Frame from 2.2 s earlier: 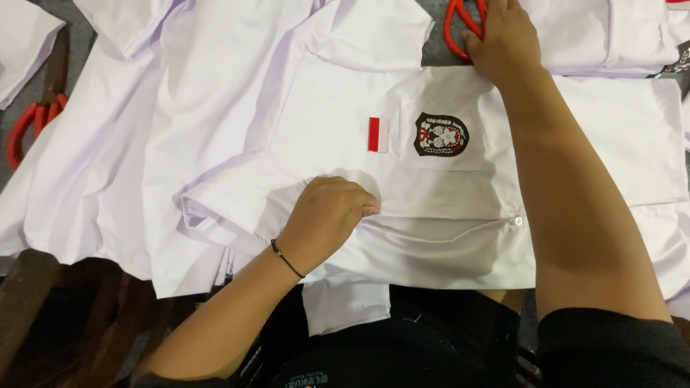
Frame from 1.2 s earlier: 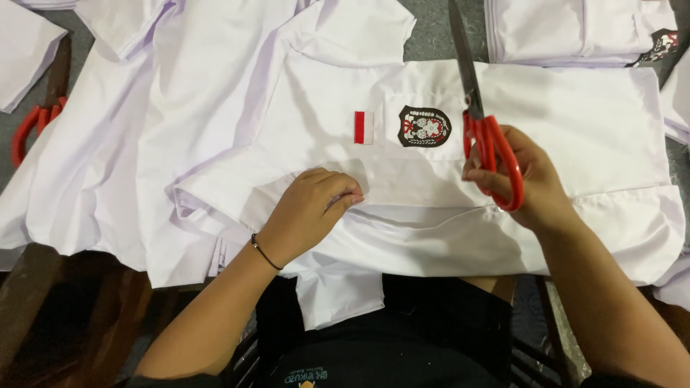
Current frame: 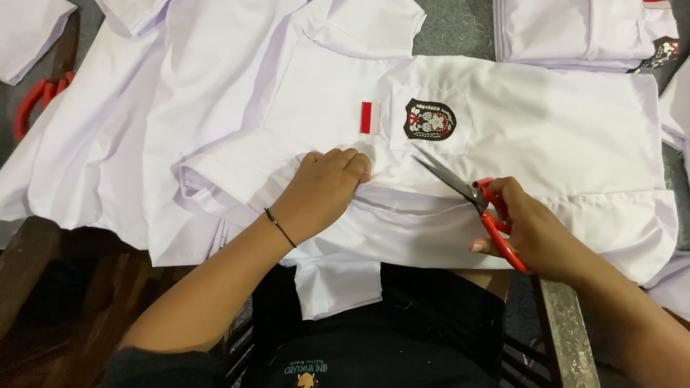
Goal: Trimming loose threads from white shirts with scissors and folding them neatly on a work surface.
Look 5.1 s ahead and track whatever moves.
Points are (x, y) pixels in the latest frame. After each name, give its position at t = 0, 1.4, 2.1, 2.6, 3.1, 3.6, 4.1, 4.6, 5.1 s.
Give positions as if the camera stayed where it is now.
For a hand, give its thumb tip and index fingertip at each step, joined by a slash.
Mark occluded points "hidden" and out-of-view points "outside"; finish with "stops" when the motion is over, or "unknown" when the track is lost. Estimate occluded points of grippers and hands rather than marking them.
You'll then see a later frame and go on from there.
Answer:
red-handled scissors: (483, 205) (439, 194) (440, 198) (452, 197) (460, 196) (479, 93) outside stops
left hand: (348, 174)/(362, 184) (344, 168)/(341, 172) (341, 170)/(339, 172) (340, 175)/(339, 176) (357, 194)/(362, 185) (367, 191)/(362, 192) (353, 167)/(351, 179) (308, 191)/(321, 162) (291, 207)/(309, 187)
right hand: (471, 248)/(491, 205) (439, 226)/(451, 184) (437, 220)/(454, 188) (447, 228)/(473, 187) (451, 236)/(477, 187) (464, 99)/(489, 84) (448, 18)/outside (400, 160)/(387, 147) (374, 190)/(381, 184)

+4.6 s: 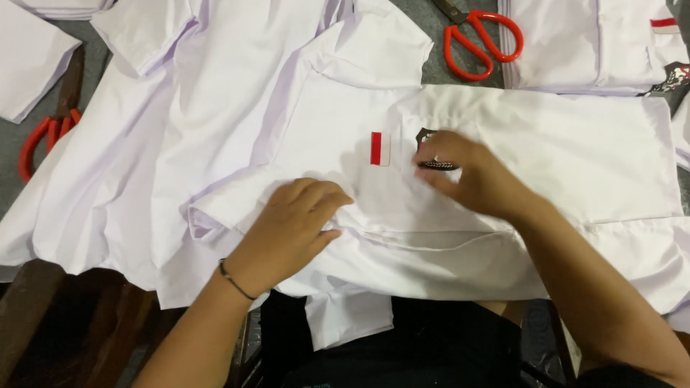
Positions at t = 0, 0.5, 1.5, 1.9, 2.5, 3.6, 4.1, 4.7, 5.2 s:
white shirt with badge and flag patch: (446, 194) (449, 196) (450, 195) (449, 195) (447, 204) (440, 216) stops
left hand: (324, 231)/(337, 200) (307, 249)/(325, 226) (360, 226)/(363, 233) (365, 229)/(369, 224) (383, 229)/(384, 226) (384, 255)/(387, 236) (391, 252)/(390, 242) (392, 247)/(387, 240) (384, 249)/(391, 225)
right hand: (418, 197)/(404, 184) (391, 227)/(398, 220) (401, 233)/(384, 215) (407, 239)/(406, 230) (392, 245)/(395, 241) (393, 241)/(395, 244) (399, 244)/(398, 248) (395, 240)/(396, 236) (393, 238)/(399, 243)

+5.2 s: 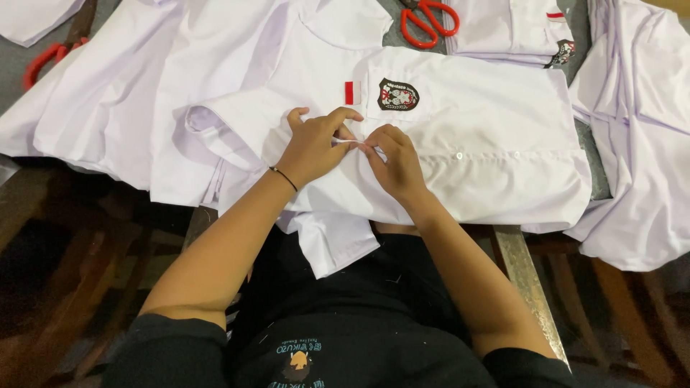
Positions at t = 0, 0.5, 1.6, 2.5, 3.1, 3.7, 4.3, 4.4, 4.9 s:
white shirt with badge and flag patch: (399, 134) (399, 134) (400, 132) (412, 133) (417, 136) stops
left hand: (354, 147)/(359, 124) (355, 148)/(360, 129) (354, 147)/(351, 149) (380, 152)/(381, 139) (399, 157)/(402, 144) (406, 142)/(399, 144) (406, 144)/(405, 150) (405, 145)/(405, 150) (406, 156)/(408, 152)
right hand: (361, 146)/(366, 149) (361, 147)/(369, 150) (365, 147)/(370, 152) (428, 157)/(425, 155) (419, 165)/(420, 160) (415, 162)/(419, 159) (414, 156)/(417, 157) (412, 156)/(417, 158) (415, 154)/(423, 142)

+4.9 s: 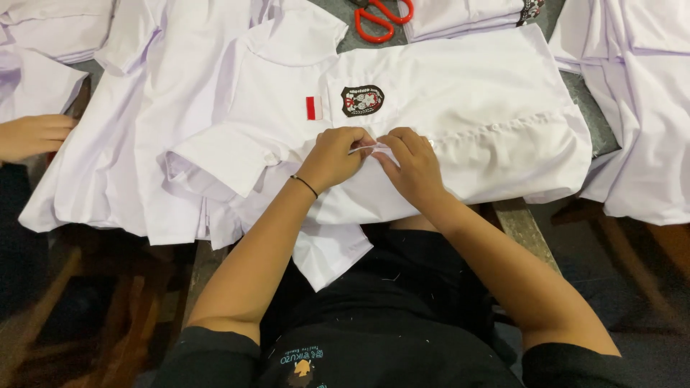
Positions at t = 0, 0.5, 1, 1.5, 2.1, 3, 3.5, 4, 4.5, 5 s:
left hand: (369, 155)/(372, 151) (369, 153)/(372, 150) (373, 155)/(373, 148) (372, 156)/(369, 156) (370, 155)/(366, 159) (398, 167)/(396, 160) (424, 150)/(426, 139) (426, 150)/(428, 137) (431, 141)/(427, 139) (429, 142)/(430, 137)
right hand: (376, 151)/(380, 138) (377, 151)/(382, 152) (380, 150)/(386, 157) (382, 152)/(386, 154) (382, 151)/(381, 151) (420, 153)/(423, 147) (439, 152)/(443, 144) stops

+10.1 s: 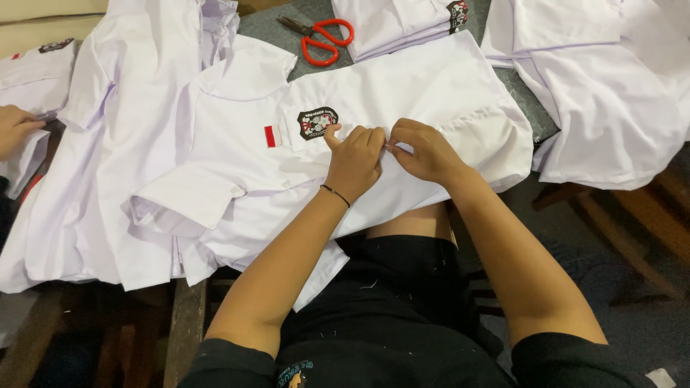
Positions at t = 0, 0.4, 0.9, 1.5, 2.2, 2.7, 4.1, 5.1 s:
left hand: (374, 144)/(378, 147) (376, 154)/(381, 157) (370, 165)/(382, 163) (424, 135)/(433, 127) (439, 122)/(438, 126) (434, 115)/(433, 119) (446, 125)/(446, 120) (439, 133)/(441, 133)
right hand: (394, 149)/(393, 149) (415, 144)/(413, 133) (451, 143)/(454, 142) (462, 145)/(459, 136) (453, 135)/(451, 123) (449, 134)/(448, 122) (450, 126)/(453, 115) (448, 131)/(453, 122)

